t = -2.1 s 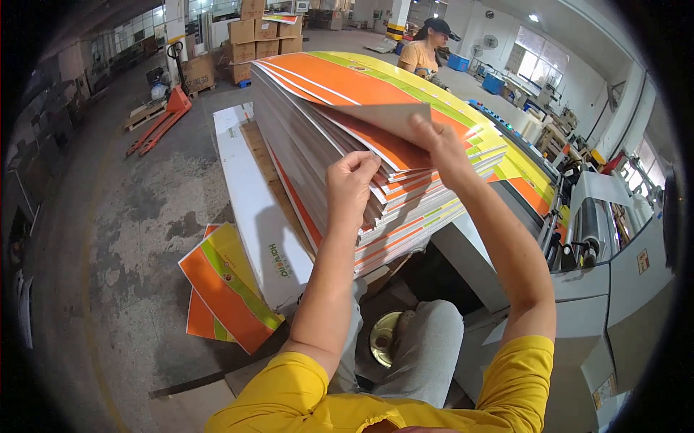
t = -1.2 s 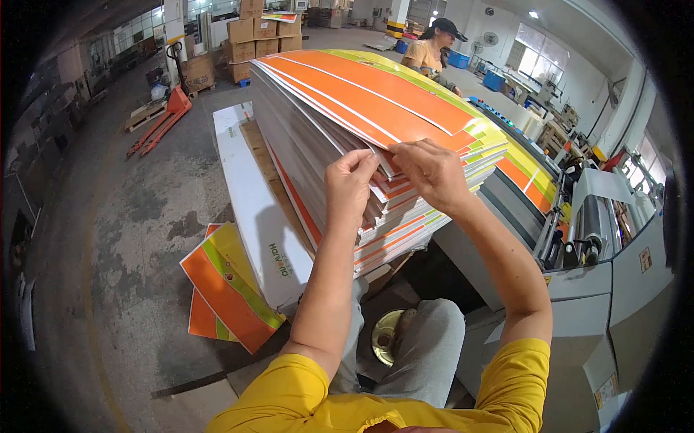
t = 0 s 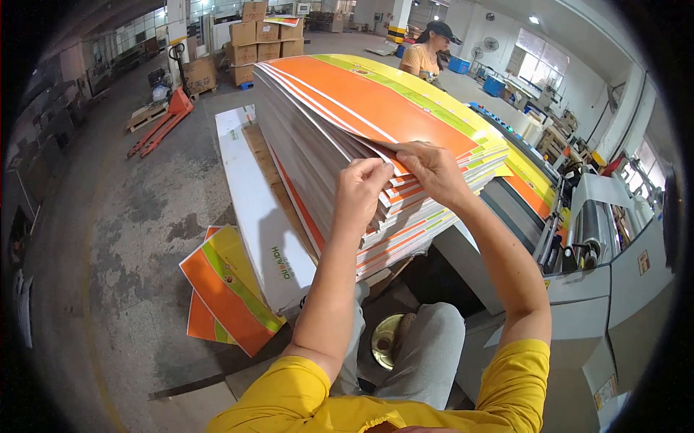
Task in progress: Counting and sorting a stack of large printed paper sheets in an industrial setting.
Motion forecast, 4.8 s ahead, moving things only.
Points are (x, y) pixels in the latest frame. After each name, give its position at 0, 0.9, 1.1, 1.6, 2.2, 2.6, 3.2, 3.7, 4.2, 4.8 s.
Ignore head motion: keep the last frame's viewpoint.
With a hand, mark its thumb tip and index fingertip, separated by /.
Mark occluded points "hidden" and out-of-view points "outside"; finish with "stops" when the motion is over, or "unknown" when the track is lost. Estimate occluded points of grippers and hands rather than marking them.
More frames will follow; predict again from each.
bunch of orange and green printed sheets: (374, 101) (377, 103) (375, 107) (371, 105) (371, 101) (380, 85) (379, 97) (385, 103) (403, 113) (418, 122)
left hand: (387, 163)/(389, 165) (375, 159)/(371, 148) (355, 152)/(353, 145) (373, 163)/(364, 149) (385, 157)/(382, 162) (383, 162)/(386, 169) (379, 152)/(387, 160) (375, 158)/(378, 168) (369, 161)/(369, 168) (349, 157)/(352, 164)
right hand: (403, 153)/(398, 148) (411, 154)/(402, 146) (398, 164)/(398, 158) (391, 151)/(398, 161) (406, 151)/(404, 135) (446, 91)/(425, 105) (415, 133)/(406, 137) (404, 166)/(398, 153) (408, 172)/(410, 164) (385, 186)/(398, 163)

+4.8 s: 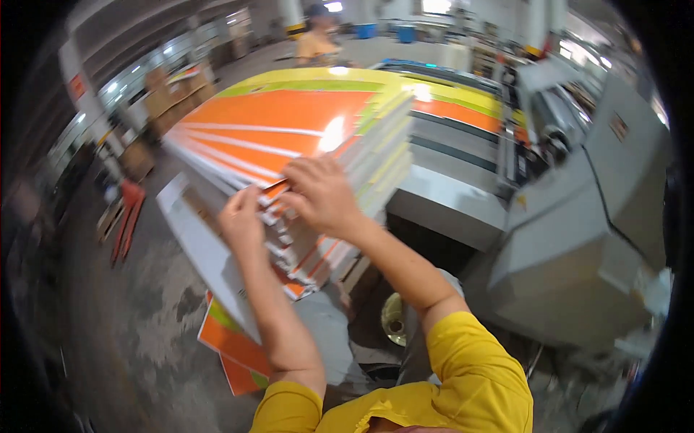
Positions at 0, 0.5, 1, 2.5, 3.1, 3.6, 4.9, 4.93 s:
bunch of orange and green printed sheets: (293, 121) (300, 107) (314, 100) (300, 106) (303, 106) (283, 123) (246, 132) (247, 131)
left hand: (251, 186)/(259, 190) (247, 167)/(255, 172) (258, 144)/(264, 145) (247, 139)/(252, 143) (243, 144)/(250, 149) (240, 182)/(244, 174) (271, 182)/(260, 174) (272, 181)/(260, 174)
right hand: (284, 199)/(288, 171) (404, 235)/(410, 220) unknown

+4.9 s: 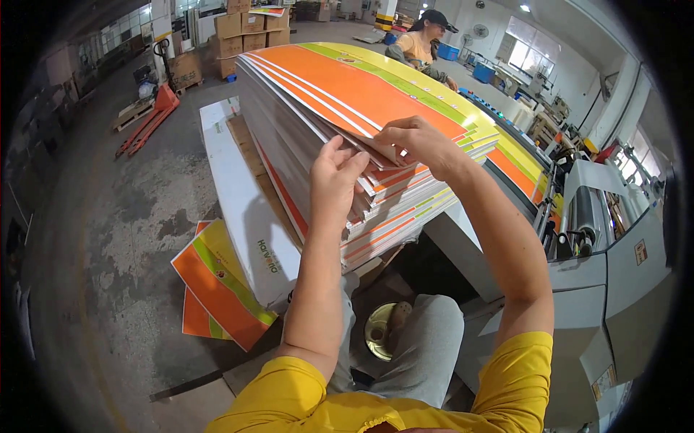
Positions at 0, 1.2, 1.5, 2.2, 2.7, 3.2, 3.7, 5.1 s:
bunch of orange and green printed sheets: (358, 91) (360, 90) (361, 90) (359, 92) (350, 88) (366, 74) (388, 102) (378, 98)
left hand: (364, 151)/(344, 137) (364, 145)/(339, 139) (359, 145)/(338, 140) (337, 138)/(346, 137) (355, 145)/(347, 136) (361, 150)/(342, 138) (332, 138)/(340, 134) (340, 143)/(340, 134)
right hand: (379, 141)/(375, 146) (375, 147)/(378, 151) (376, 149)/(386, 142) (386, 149)/(398, 155) (381, 137)/(391, 137) (414, 90)/(398, 100) (372, 155)/(375, 153) (379, 147)/(375, 140)

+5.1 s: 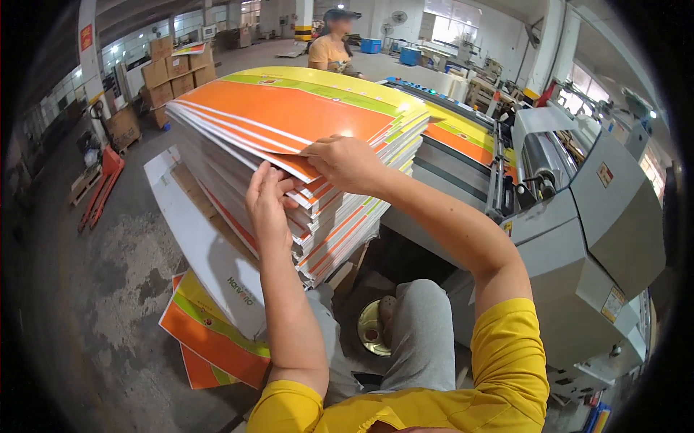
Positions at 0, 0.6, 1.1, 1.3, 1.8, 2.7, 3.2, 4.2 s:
bunch of orange and green printed sheets: (298, 114) (275, 110) (292, 94) (299, 102) (275, 113) (276, 101) (287, 112) (312, 102)
left hand: (273, 167)/(273, 158) (289, 164)/(282, 157) (293, 170)/(273, 161) (294, 170)/(275, 161) (271, 164)/(279, 156) (301, 168)/(278, 155) (286, 167)/(277, 154) (301, 197)/(297, 185)
right hand: (311, 161)/(306, 154) (308, 158)/(309, 158) (325, 94)/(317, 97) (308, 140)/(306, 135) (304, 163)/(314, 162) (322, 111)/(317, 111) (310, 168)/(304, 152) (314, 126)/(314, 138)

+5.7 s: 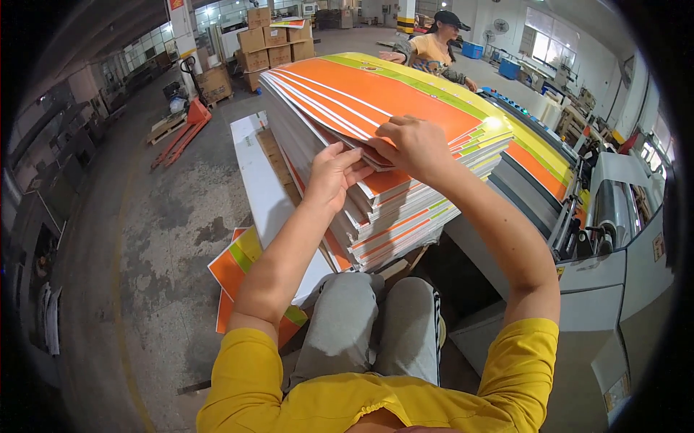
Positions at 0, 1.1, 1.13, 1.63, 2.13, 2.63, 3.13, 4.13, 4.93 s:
bunch of orange and green printed sheets: (374, 102) (379, 99) (379, 98) (377, 94) (378, 100) (374, 98) (372, 98) (373, 100) (379, 85)
left hand: (357, 146)/(360, 141) (371, 153)/(377, 156) (371, 151)/(378, 153) (374, 162)/(377, 157) (360, 154)/(367, 147) (364, 142)/(344, 132) (366, 155)/(336, 141) (363, 149)/(363, 145) (371, 155)/(375, 161)
right hand: (380, 145)/(390, 143) (389, 146)/(385, 139) (390, 147)/(385, 139) (389, 133)/(386, 125) (396, 151)/(381, 129) (379, 153)/(378, 135) (386, 143)/(388, 146) (388, 160)/(386, 147) (408, 106)/(410, 115)

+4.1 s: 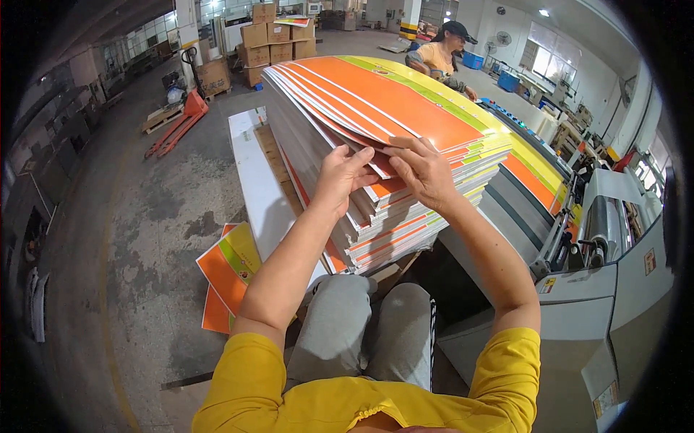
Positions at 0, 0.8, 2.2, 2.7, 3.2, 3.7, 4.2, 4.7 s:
bunch of orange and green printed sheets: (382, 103) (387, 89) (381, 102) (381, 100) (375, 90) (380, 102) (377, 86) (376, 103)
left hand: (367, 151)/(368, 147) (375, 158)/(379, 164) (367, 154)/(370, 145) (363, 151)/(341, 142) (368, 144)/(365, 145) (376, 156)/(381, 163) stops
right hand: (393, 164)/(391, 151) (415, 112)/(415, 121) (401, 163)/(388, 141) (399, 160)/(395, 147) (422, 105)/(409, 116) (407, 148)/(403, 145) (423, 104)/(409, 106) (406, 152)/(399, 144)

